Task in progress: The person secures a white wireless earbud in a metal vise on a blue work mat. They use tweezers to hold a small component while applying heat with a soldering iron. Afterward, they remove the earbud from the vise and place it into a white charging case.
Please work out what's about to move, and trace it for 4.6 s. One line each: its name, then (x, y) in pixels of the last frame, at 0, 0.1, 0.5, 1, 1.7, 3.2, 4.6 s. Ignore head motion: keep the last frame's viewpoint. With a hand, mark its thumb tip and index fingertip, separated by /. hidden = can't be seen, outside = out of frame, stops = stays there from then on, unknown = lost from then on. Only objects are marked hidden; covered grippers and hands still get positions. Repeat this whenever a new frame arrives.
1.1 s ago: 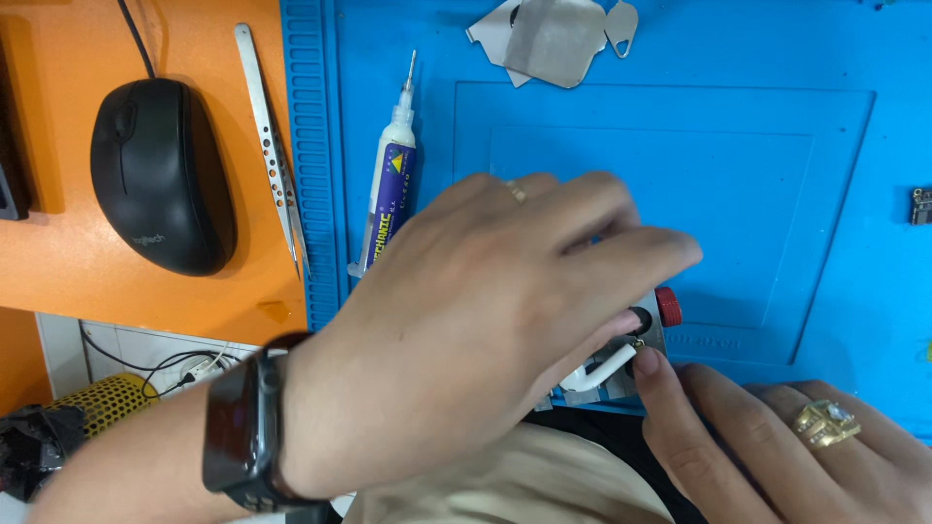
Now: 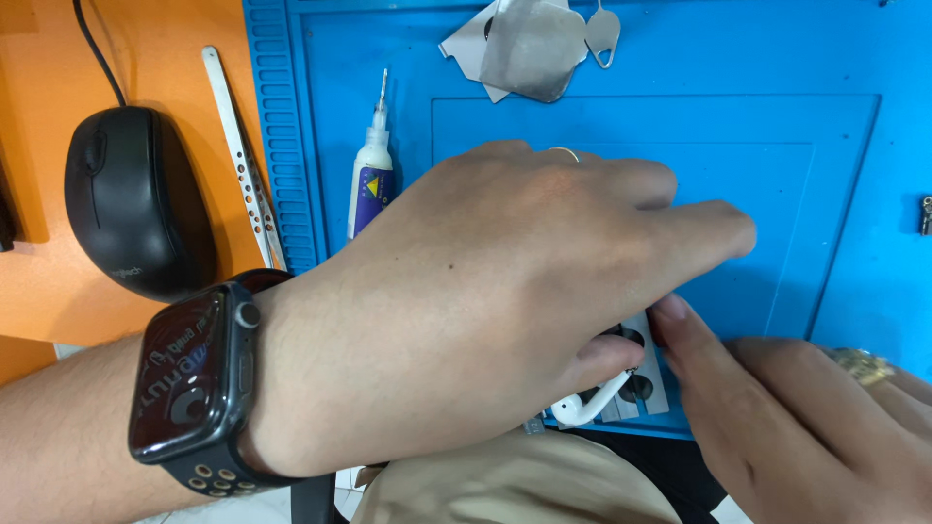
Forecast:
white wireless earbud: (585, 403) (584, 403) (586, 402) (617, 373) (609, 374) (603, 352) (539, 410)
metal vise with red knob: (597, 364) (596, 364) (597, 364) (571, 326) stops
left hand: (618, 364)/(697, 279) (618, 363)/(707, 274) (626, 361)/(703, 277) (655, 465)/(602, 371) (604, 398)/(596, 361) (607, 384)/(581, 361) (525, 412)/(518, 391)
right hand: (689, 381)/(667, 320) (683, 371)/(669, 321) (693, 361)/(674, 319) outside/(640, 405) (657, 492)/(641, 394) outside/(659, 374) (685, 333)/(712, 398)

